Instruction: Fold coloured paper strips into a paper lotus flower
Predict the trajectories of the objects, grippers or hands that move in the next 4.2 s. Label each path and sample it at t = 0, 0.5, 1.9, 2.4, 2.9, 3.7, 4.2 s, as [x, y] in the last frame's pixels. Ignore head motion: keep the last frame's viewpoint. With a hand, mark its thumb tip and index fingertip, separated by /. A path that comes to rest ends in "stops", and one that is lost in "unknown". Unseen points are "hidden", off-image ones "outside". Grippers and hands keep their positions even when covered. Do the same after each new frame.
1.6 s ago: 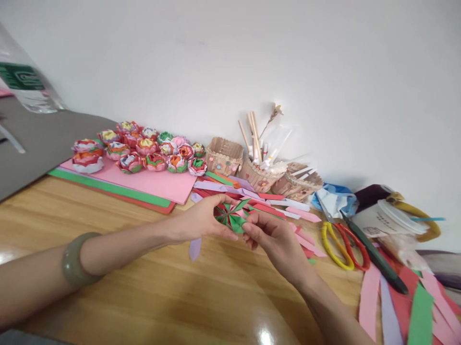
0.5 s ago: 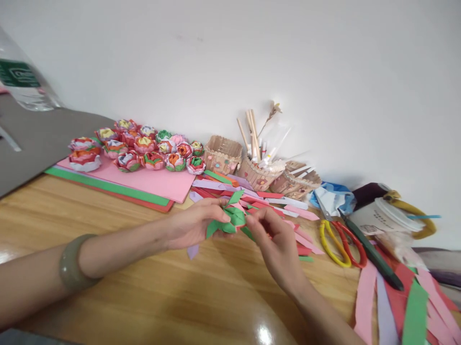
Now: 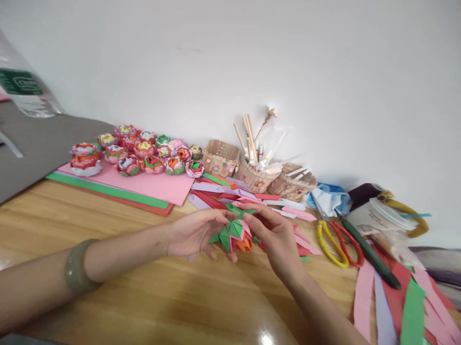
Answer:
green, pink and orange paper lotus flower: [235, 234] [234, 241] [232, 251] [230, 248] [224, 252] [231, 238] [228, 216]
left hand: [234, 221]/[248, 222] [241, 229]/[240, 237] [236, 234]/[230, 227] [235, 233]/[227, 224] [232, 234]/[228, 227] [240, 231]/[244, 232] [233, 226]/[237, 193]
right hand: [243, 214]/[238, 207] [236, 220]/[231, 208] [232, 234]/[239, 233] [233, 230]/[236, 232] [235, 232]/[238, 239] [248, 225]/[239, 228] [239, 215]/[241, 229]

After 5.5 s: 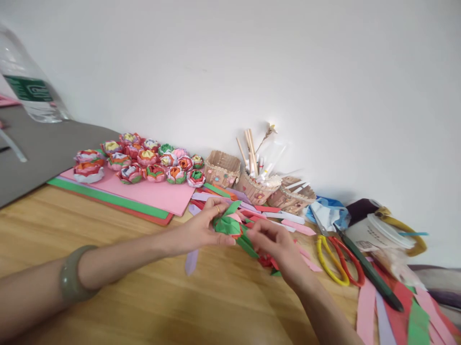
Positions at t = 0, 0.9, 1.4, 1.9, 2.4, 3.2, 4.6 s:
green, pink and orange paper lotus flower: [229, 224] [235, 251] [231, 257] [227, 258] [238, 255] [229, 226] [233, 245]
left hand: [240, 245]/[240, 218] [239, 241]/[246, 234] [236, 238]/[232, 232] [233, 239]/[227, 238] [243, 242]/[249, 246] [241, 243]/[236, 211] [235, 240]/[240, 238]
right hand: [243, 230]/[251, 244] [237, 235]/[238, 219] [236, 241]/[241, 239] [233, 239]/[235, 241] [253, 245]/[240, 244] [238, 231]/[243, 242] [237, 230]/[238, 229]

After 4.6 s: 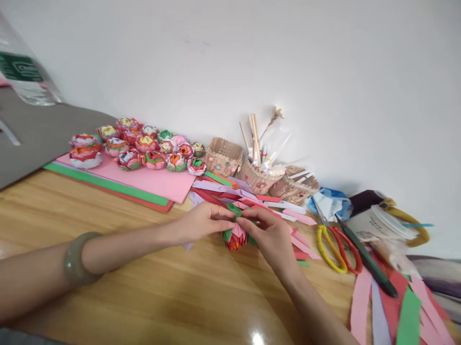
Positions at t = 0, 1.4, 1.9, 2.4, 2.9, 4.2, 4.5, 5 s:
green, pink and orange paper lotus flower: [235, 233] [229, 239] [231, 216] [229, 214] [236, 212] [231, 244] [231, 246] [229, 240]
left hand: [237, 228]/[241, 226] [228, 227]/[230, 222] [238, 236]/[244, 205] [243, 235]/[236, 202] [240, 229]/[243, 202] [237, 225]/[231, 222] [238, 228]/[229, 221] [226, 225]/[224, 218]
right hand: [239, 218]/[239, 217] [241, 229]/[235, 233] [252, 212]/[247, 221] [240, 216]/[244, 230] [258, 207]/[260, 224] [238, 227]/[244, 226] [237, 225]/[239, 220] [243, 227]/[238, 231]

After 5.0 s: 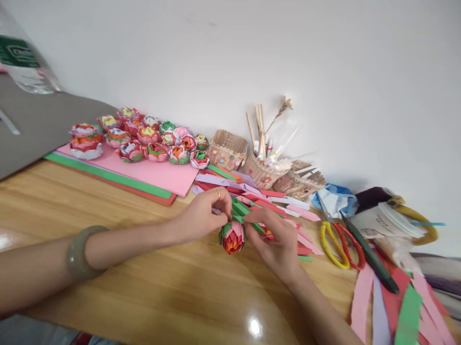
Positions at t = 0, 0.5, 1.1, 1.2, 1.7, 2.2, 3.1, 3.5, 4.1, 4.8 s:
green, pink and orange paper lotus flower: [233, 235] [234, 207] [233, 210] [232, 210] [238, 204] [243, 220] [233, 208] [226, 206] [227, 207] [235, 206]
left hand: [230, 219]/[228, 212] [239, 224]/[245, 199] [242, 226]/[242, 204] [243, 227]/[242, 203] [247, 217]/[246, 196] [237, 189]/[262, 215] [233, 199]/[245, 192] [225, 189]/[240, 198] [227, 193]/[240, 203] [231, 189]/[246, 203]
right hand: [248, 222]/[242, 226] [259, 206]/[252, 209] [245, 211]/[248, 224] [246, 210]/[248, 224] [255, 209]/[255, 211] [226, 234]/[235, 194] [313, 220]/[283, 217] unknown

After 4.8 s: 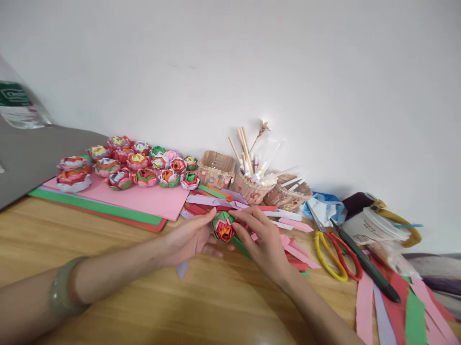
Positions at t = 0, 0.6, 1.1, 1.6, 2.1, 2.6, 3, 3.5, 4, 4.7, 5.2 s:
green, pink and orange paper lotus flower: [223, 227] [225, 222] [224, 219] [224, 222] [229, 215] [224, 219] [221, 222] [222, 222] [223, 223] [226, 227] [225, 227]
left hand: [219, 210]/[235, 223] [224, 219]/[230, 207] [227, 225]/[230, 207] [229, 231]/[233, 212] [227, 231]/[223, 200] [228, 232]/[226, 202] [228, 229]/[229, 210] [228, 230]/[231, 210] [230, 231]/[231, 213] [230, 232]/[236, 219] [229, 234]/[236, 218]
right hand: [235, 223]/[225, 215] [234, 223]/[229, 227] [231, 227]/[234, 227] [229, 229]/[231, 237] [238, 220]/[238, 228] [235, 222]/[234, 229] [231, 229]/[228, 231] [235, 232]/[231, 230] [233, 230]/[232, 237] [229, 237]/[235, 242] [226, 237]/[231, 241]

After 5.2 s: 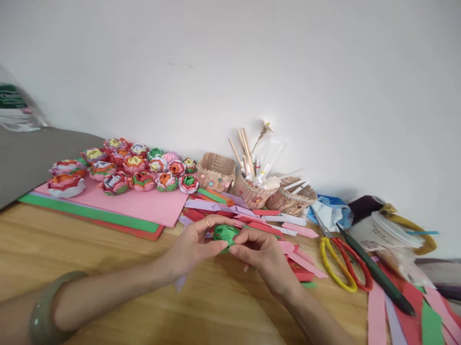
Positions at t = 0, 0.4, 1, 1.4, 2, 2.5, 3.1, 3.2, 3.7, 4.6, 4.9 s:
green, pink and orange paper lotus flower: [225, 236] [225, 235] [223, 231] [228, 234] [224, 228] [224, 227] [220, 224] [220, 223] [221, 223] [224, 229] [224, 228]
left hand: [230, 244]/[237, 225] [228, 243]/[238, 225] [227, 239]/[232, 220] [230, 235]/[233, 220] [229, 238]/[223, 219] [227, 237]/[221, 217] [224, 231]/[215, 215] [224, 230]/[214, 214] [228, 240]/[219, 213] [229, 239]/[233, 216] [230, 239]/[232, 215]
right hand: [226, 247]/[232, 251] [227, 246]/[228, 249] [227, 241]/[227, 249] [228, 248]/[233, 254] [227, 240]/[228, 245] [237, 235]/[231, 233] [234, 244]/[225, 229] [236, 245]/[224, 231] [242, 236]/[233, 233] [233, 237]/[229, 245] [233, 237]/[227, 240]

